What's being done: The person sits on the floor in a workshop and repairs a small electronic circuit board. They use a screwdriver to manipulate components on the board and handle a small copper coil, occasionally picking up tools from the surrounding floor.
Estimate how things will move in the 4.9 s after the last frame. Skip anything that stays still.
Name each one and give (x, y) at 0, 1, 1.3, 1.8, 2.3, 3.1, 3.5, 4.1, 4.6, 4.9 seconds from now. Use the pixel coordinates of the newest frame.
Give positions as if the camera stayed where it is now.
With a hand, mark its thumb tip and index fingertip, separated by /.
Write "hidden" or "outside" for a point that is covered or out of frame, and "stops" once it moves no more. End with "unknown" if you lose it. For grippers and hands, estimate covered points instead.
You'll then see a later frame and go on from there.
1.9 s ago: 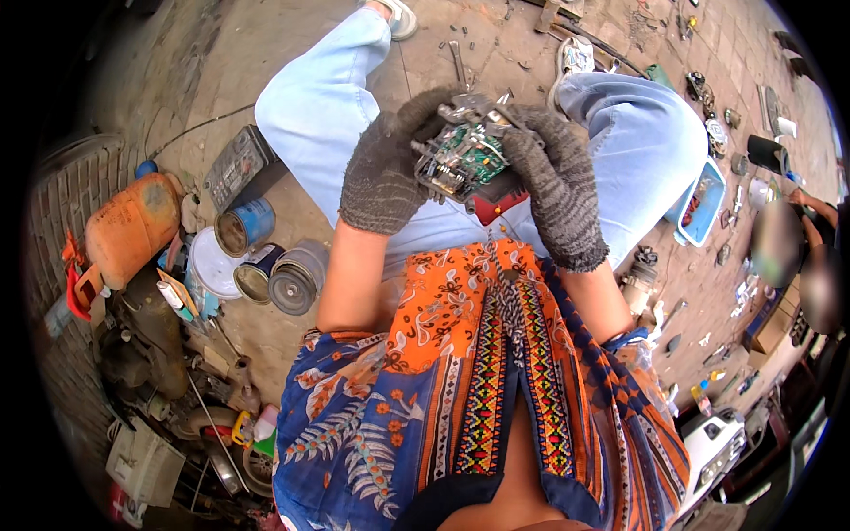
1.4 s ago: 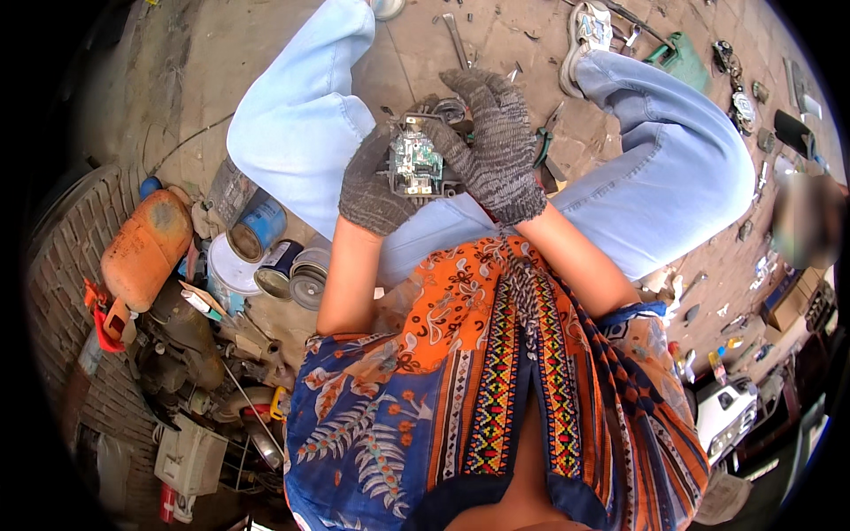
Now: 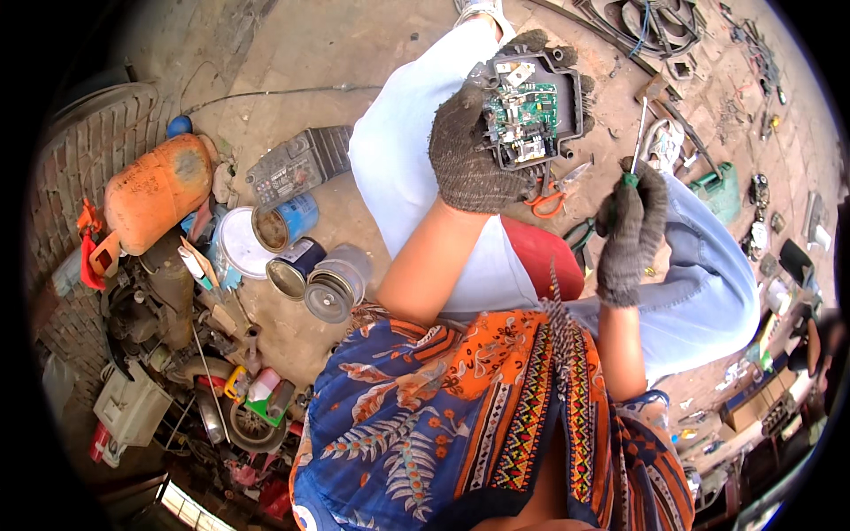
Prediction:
green circuit board in black housing: (531, 110) (560, 107) (572, 124) (562, 114) (563, 115) (555, 104) (558, 105) (562, 104) (566, 99) (557, 95)
green-handled screwdriver: (634, 166) (618, 166) (598, 160) (623, 166) (618, 166) (580, 140) (596, 135) (598, 139) (585, 139) (586, 114)
left hand: (494, 89)/(514, 58) (551, 117)/(545, 78) (535, 102)/(575, 81) (534, 103)/(553, 80) (535, 89)/(572, 73) (531, 75)/(556, 55) (522, 67)/(560, 55) (524, 65)/(556, 52) (521, 62)/(558, 52) (527, 66)/(546, 52)
right hand: (625, 185)/(621, 173) (623, 203)/(632, 168) (587, 180)/(603, 153) (625, 191)/(633, 159) (615, 187)/(623, 160) (574, 162)/(587, 131) (591, 156)/(601, 129) (593, 151)/(596, 128) (591, 151)/(589, 129) (592, 124)/(594, 111)

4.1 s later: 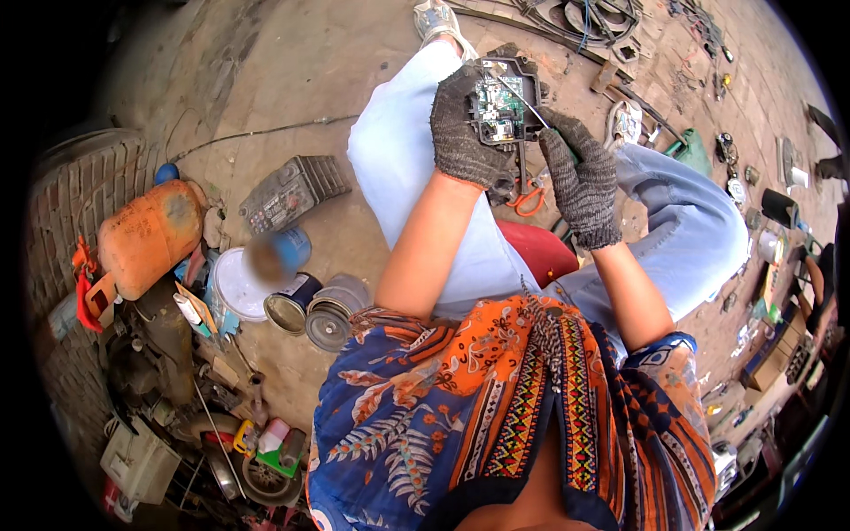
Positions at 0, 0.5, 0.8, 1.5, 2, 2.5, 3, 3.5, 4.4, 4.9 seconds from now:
green circuit board in black housing: (506, 101) (507, 94) (501, 94) (504, 87) (502, 99) (518, 111) (514, 89) (502, 74) (482, 68) (544, 93)
green-handled screwdriver: (547, 126) (533, 127) (528, 103) (529, 97) (523, 99) (538, 84) (543, 100) (515, 100) (519, 82) (591, 121)
left hand: (463, 72)/(492, 55) (460, 70)/(492, 52) (467, 73)/(483, 57) (503, 107)/(509, 89) (494, 101)/(507, 87) (506, 107)/(519, 91) (517, 98)/(527, 94) (518, 95)/(502, 65) (513, 102)/(505, 76) (551, 129)/(537, 66)
right hand: (545, 138)/(544, 116) (540, 136)/(535, 118) (535, 110)/(536, 100) (540, 122)/(534, 94) (537, 114)/(535, 97) (548, 79)/(549, 78) (563, 111)/(555, 86) (533, 161)/(529, 121) (540, 106)/(538, 82) (618, 166)/(608, 127)

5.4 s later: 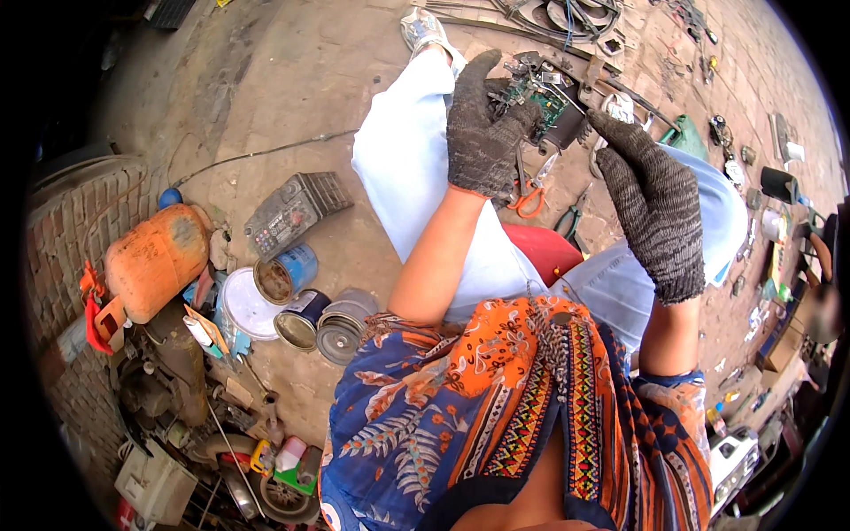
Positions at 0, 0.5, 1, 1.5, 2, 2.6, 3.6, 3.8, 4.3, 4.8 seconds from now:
green circuit board in black housing: (542, 102) (527, 100) (498, 103) (487, 109) (485, 109) (489, 119) (481, 107) (488, 111) (517, 127) (489, 103)
green-handled screwdriver: (588, 115) (610, 110) (562, 93) (574, 122) (561, 123) (551, 120) (542, 108) (540, 112) (564, 112) (550, 116)
left hand: (535, 112)/(503, 63) (511, 98)/(501, 69) (428, 82)/(487, 53) (425, 76)/(491, 55) (423, 81)/(489, 60) (442, 89)/(493, 72) (422, 87)/(476, 56) (441, 84)/(481, 61) (490, 90)/(515, 67) (464, 86)/(473, 50)
right hand: (605, 158)/(601, 124) (610, 142)/(616, 105) (551, 102)/(556, 92) (604, 150)/(591, 121) (582, 154)/(574, 124) (568, 133)/(566, 118) (561, 139)/(549, 110) (559, 134)/(552, 112) (578, 107)/(582, 96) (573, 151)/(564, 119)

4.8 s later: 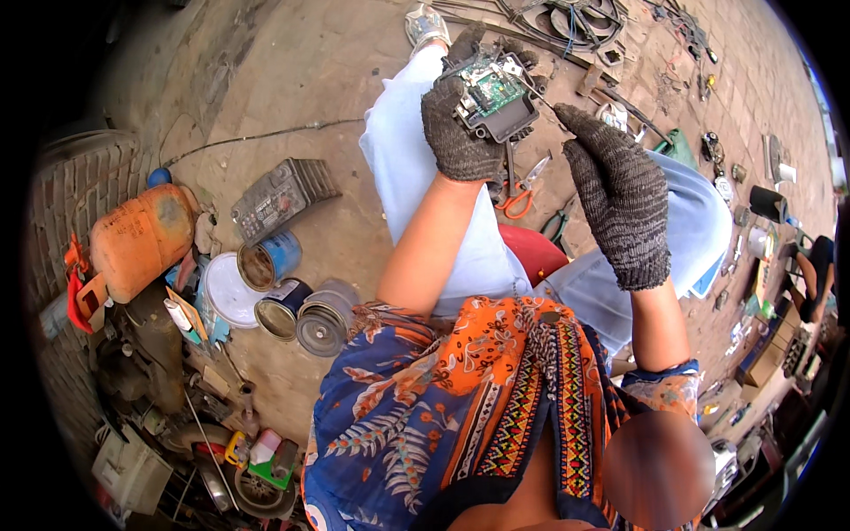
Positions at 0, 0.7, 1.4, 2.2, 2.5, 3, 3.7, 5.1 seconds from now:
green circuit board in black housing: (495, 98) (495, 94) (494, 99) (501, 98) (502, 102) (502, 99) (509, 99) (526, 111)
green-handled screwdriver: (556, 115) (537, 108) (539, 87) (529, 95) (527, 94) (525, 91) (580, 107) (594, 118)
left hand: (472, 79)/(485, 45) (462, 77)/(473, 39) (463, 78)/(472, 42) (471, 77)/(478, 46) (480, 80)/(480, 49) (514, 96)/(503, 53) (448, 79)/(495, 40) (487, 100)/(536, 55)
right hand: (576, 151)/(570, 119) (553, 145)/(547, 114) (558, 105)/(551, 86) (541, 122)/(538, 103) (540, 118)/(538, 102) (544, 114)/(544, 97) (590, 127)/(586, 106) (568, 130)/(585, 120)

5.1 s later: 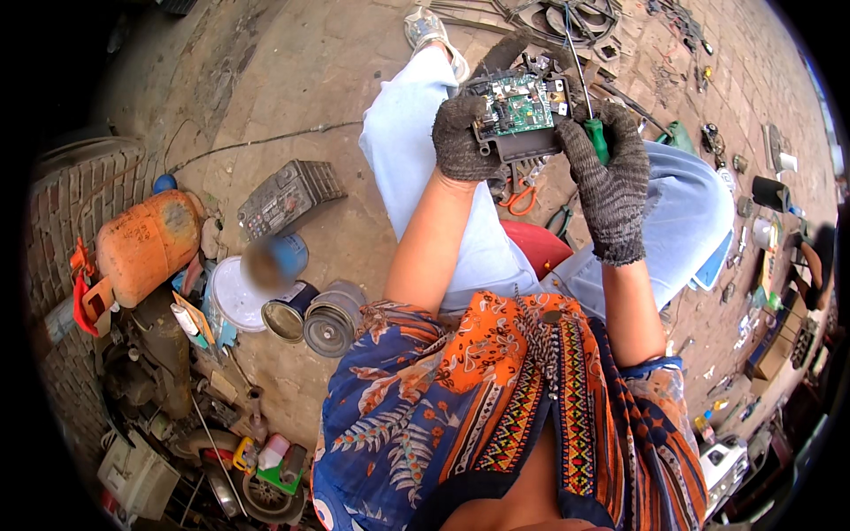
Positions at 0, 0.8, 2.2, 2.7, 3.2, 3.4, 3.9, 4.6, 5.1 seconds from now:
green circuit board in black housing: (521, 110) (531, 86) (542, 87) (545, 92) (549, 96) (543, 90) (551, 104) (555, 105) (553, 99)
green-handled screwdriver: (590, 115) (626, 125) (596, 116) (609, 111) (600, 115) (607, 109) (596, 110) (600, 100) (589, 105)
left hand: (480, 101)/(529, 54) (520, 115)/(516, 45) (527, 91)/(529, 65) (538, 105)/(533, 79) (534, 97)/(541, 77) (531, 93)/(532, 72) (540, 112)/(547, 93) (569, 125)/(538, 61) (564, 127)/(526, 53)
right hand: (564, 128)/(581, 118) (612, 123)/(586, 103) (605, 134)/(606, 120) (610, 127)/(619, 112) (605, 130)/(613, 117) (609, 127)/(617, 114) (601, 131)/(608, 115) (586, 119)/(582, 112) (551, 127)/(581, 105)

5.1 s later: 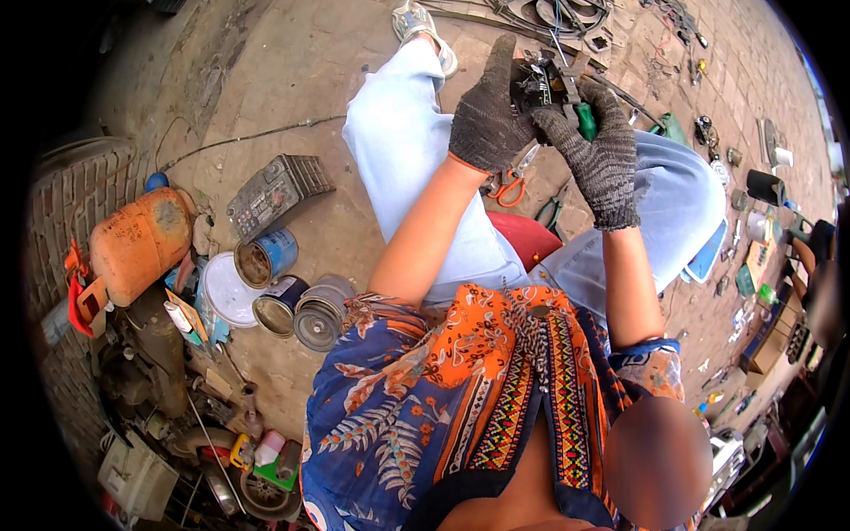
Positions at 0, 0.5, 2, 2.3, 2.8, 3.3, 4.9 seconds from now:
green circuit board in black housing: (542, 90) (539, 90) (553, 94) (555, 97) (547, 104) (533, 98) (508, 84)
green-handled screwdriver: (578, 97) (571, 99) (605, 94) (613, 100) (606, 111) (581, 102) (513, 114)
left hand: (553, 119)/(514, 44) (549, 118)/(498, 42) (551, 121)/(524, 45) (540, 102)/(529, 50) (515, 81)/(516, 62) (526, 113)/(532, 61) (490, 89)/(503, 59)
right hand: (539, 119)/(570, 97) (531, 127)/(563, 97) (604, 100)/(592, 108) (603, 108)/(590, 109) (589, 114)/(586, 112) (576, 117)/(581, 106) (507, 147)/(502, 127)

